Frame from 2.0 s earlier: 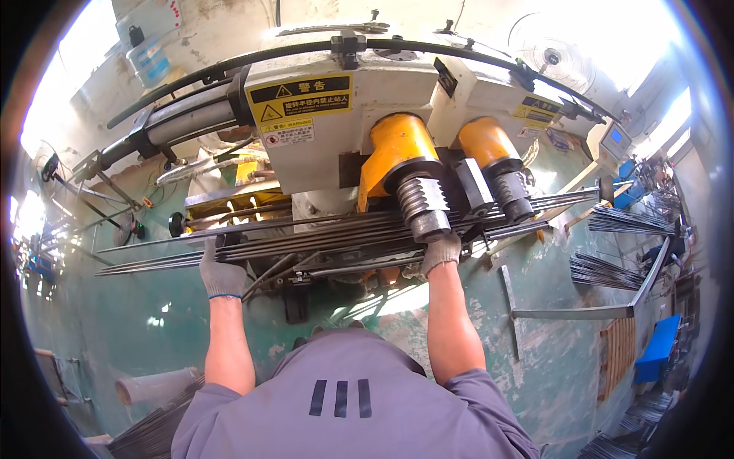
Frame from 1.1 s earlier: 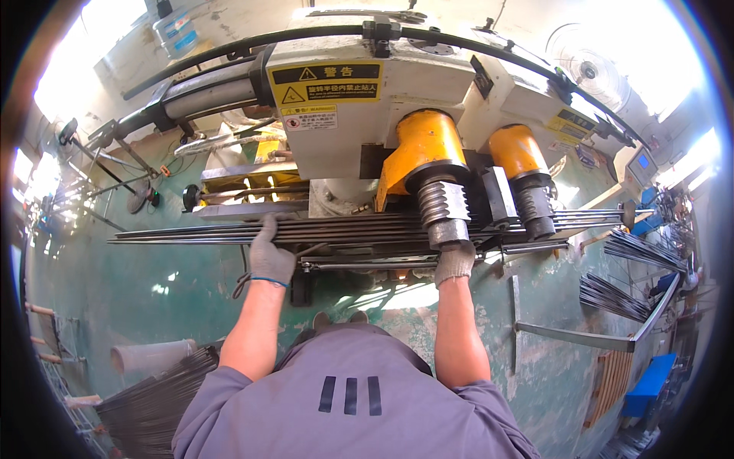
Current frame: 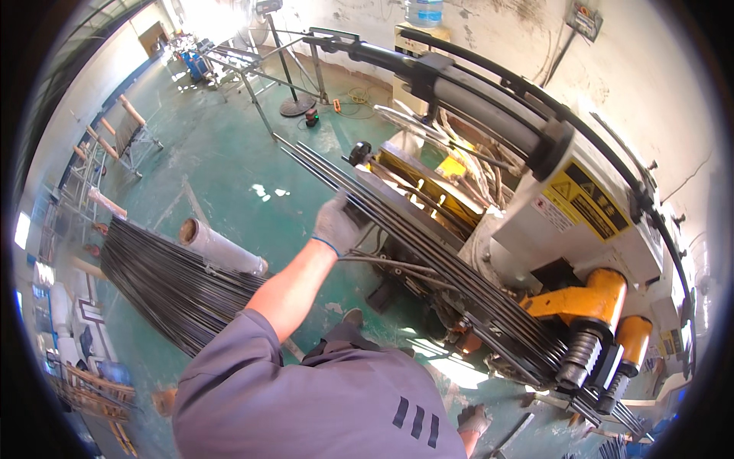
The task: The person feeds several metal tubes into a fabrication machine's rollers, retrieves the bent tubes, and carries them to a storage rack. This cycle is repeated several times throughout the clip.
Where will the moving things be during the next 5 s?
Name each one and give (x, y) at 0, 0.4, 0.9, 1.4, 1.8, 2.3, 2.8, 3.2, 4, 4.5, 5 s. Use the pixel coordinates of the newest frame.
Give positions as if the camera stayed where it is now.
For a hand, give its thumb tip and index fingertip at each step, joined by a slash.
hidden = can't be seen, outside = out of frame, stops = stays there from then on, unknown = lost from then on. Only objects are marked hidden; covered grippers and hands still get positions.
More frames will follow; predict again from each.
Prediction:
bundle of dark metal tubes: (470, 285) (422, 233) (425, 242) (428, 247) (457, 268) (506, 324) (506, 324) (506, 324) (543, 332) (561, 338) (586, 377)
left hand: (342, 189)/(360, 187) (269, 131)/(279, 136) (292, 142)/(308, 144) (301, 149)/(312, 144) (295, 149)/(310, 147) (315, 212)/(329, 216) (423, 286)/(426, 279) (413, 290)/(414, 295) (393, 230)/(407, 239) (612, 133)/(590, 124) (697, 309)/(703, 288)
right hand: (483, 403)/(477, 405) (450, 413)/(442, 417) (444, 403)/(436, 408) (434, 400)/(428, 403) (433, 393)/(430, 395) (455, 395)/(451, 397) (498, 384)/(492, 387) (437, 420)/(432, 423) (573, 398)/(572, 391) (588, 376)/(590, 368) (596, 369)/(603, 361)

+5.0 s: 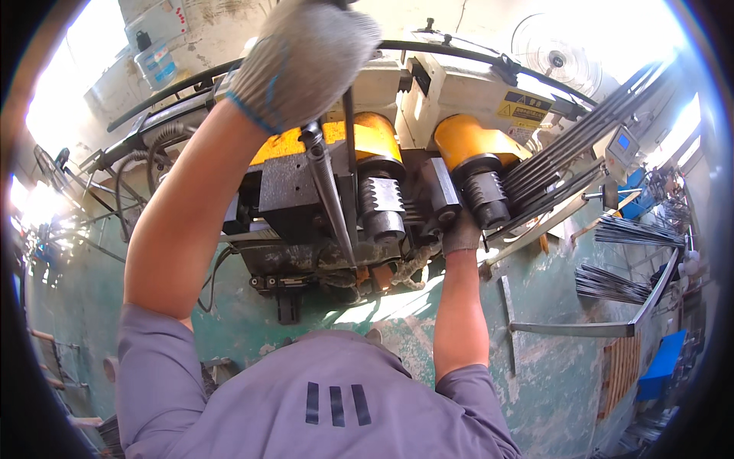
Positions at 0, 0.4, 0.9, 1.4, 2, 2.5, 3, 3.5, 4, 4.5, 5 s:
bundle of dark metal tubes: (413, 215) (411, 213) (411, 211) (412, 212) (409, 218) (407, 219) (399, 220) (405, 224) (423, 263) (489, 432) hidden
left hand: (376, 27)/(371, 11) (442, 42)/(427, 27) (441, 39)/(425, 24) (451, 42)/(439, 28) (402, 46)/(404, 35) (403, 61)/(406, 44) (408, 66)/(402, 61) (435, 67)/(421, 54) (336, 156)/(359, 138) (324, 390)/(342, 396) outside
right hand: (460, 196)/(461, 186) (454, 193)/(463, 184) (456, 192)/(462, 186) (456, 190)/(464, 185) (445, 204)/(446, 198) (443, 205)/(443, 199) (433, 209)/(430, 196) (436, 208)/(439, 200) (455, 241)/(453, 240) (524, 408)/(525, 408) unknown

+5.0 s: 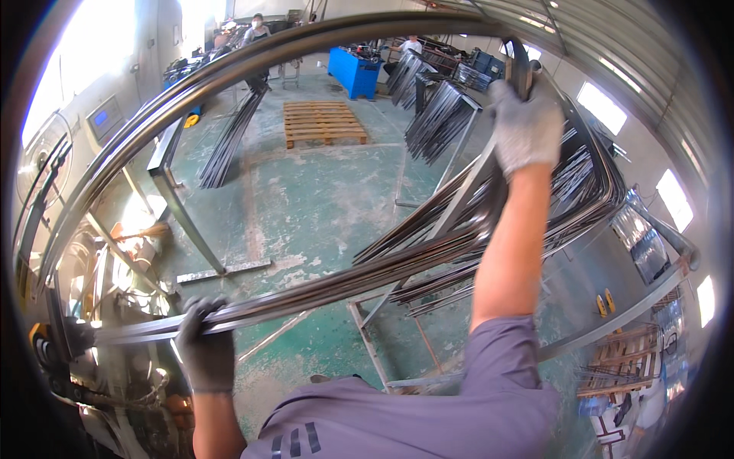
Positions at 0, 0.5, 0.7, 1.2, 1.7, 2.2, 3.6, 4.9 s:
bundle of dark metal tubes: (500, 184) (577, 161) (550, 149) hidden hidden hidden hidden hidden
left hand: (206, 316)/(210, 308) (379, 263)/(382, 262) (298, 296)/(296, 294) outside unknown
right hand: (502, 85)/(511, 81) (587, 129)/(588, 108) (561, 112)/(564, 108) (237, 377)/(226, 370) outside outside outside (150, 366)/(143, 365)

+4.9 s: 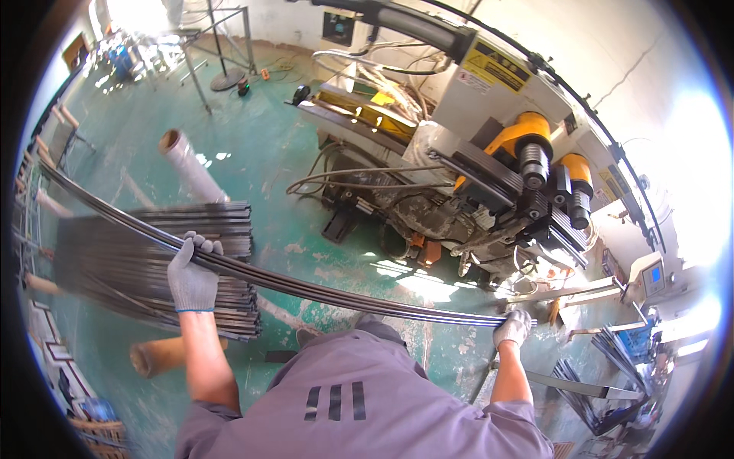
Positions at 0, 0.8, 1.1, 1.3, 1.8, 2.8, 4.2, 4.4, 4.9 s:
bundle of dark metal tubes: (292, 288) (481, 182) (486, 153) (491, 153) (491, 170) (505, 138) (388, 88) (374, 81) (398, 91)
left hand: (190, 239)/(193, 235) (434, 153)/(435, 139) (350, 75)/(360, 74) (352, 80)/(360, 84) (407, 123)/(412, 121) (366, 100)/(377, 104) (258, 74)/(267, 76) stops
right hand: (507, 321)/(512, 312) (516, 238)/(515, 236) (534, 230)/(533, 229) (538, 217)/(534, 215) (507, 217)/(507, 214) (506, 263)/(496, 267) (448, 304)/(441, 308) (437, 315)/(430, 318) (436, 282)/(432, 284)

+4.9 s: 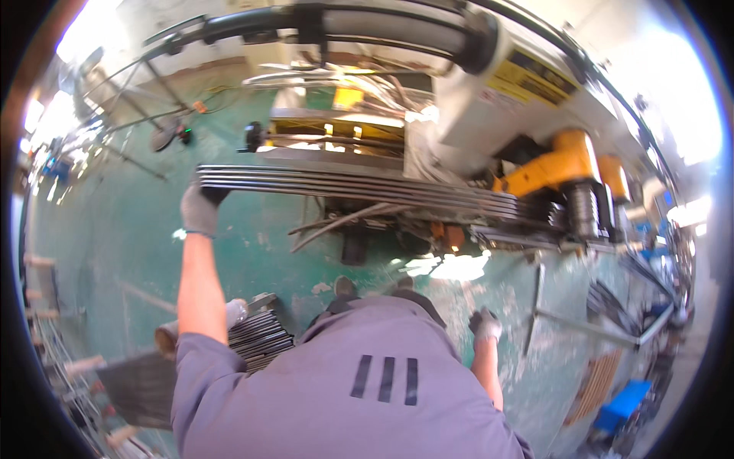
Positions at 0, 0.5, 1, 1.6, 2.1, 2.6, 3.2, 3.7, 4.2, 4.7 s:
bundle of dark metal tubes: (436, 197) (485, 208) (547, 212) (547, 212) (558, 217) (597, 221) (619, 238) (616, 237) stops
left hand: (198, 171)/(211, 164) (195, 189)/(212, 176) (425, 218)/(420, 210) (415, 212)/(419, 212) (413, 197)/(418, 177) (499, 91)/(475, 76) (698, 162)/(693, 138) (687, 171)/(688, 158) (674, 150)/(680, 144) (680, 162)/(685, 153)
right hand: (485, 309)/(481, 310) (491, 290)/(487, 292) (513, 266)/(511, 267) (507, 311)/(503, 312) (581, 244)/(576, 240) (598, 231)/(591, 222) (594, 213)/(593, 206) (596, 215)/(601, 209) stops

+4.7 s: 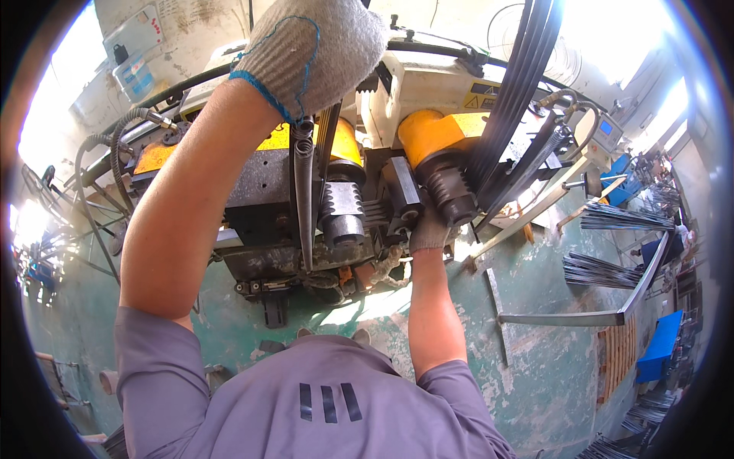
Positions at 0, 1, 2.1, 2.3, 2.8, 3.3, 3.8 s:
bundle of dark metal tubes: (375, 212) (378, 221) (393, 237) (443, 275) outside hidden hidden
left hand: (365, 29)/(356, 10) (336, 41)/(328, 26) (320, 48)/(307, 27) (278, 96)/(276, 54) (474, 453)/(489, 428) outside outside
right hand: (427, 190)/(432, 183) (415, 205)/(416, 198) (415, 205)/(413, 199) (440, 238)/(440, 231) outside unknown

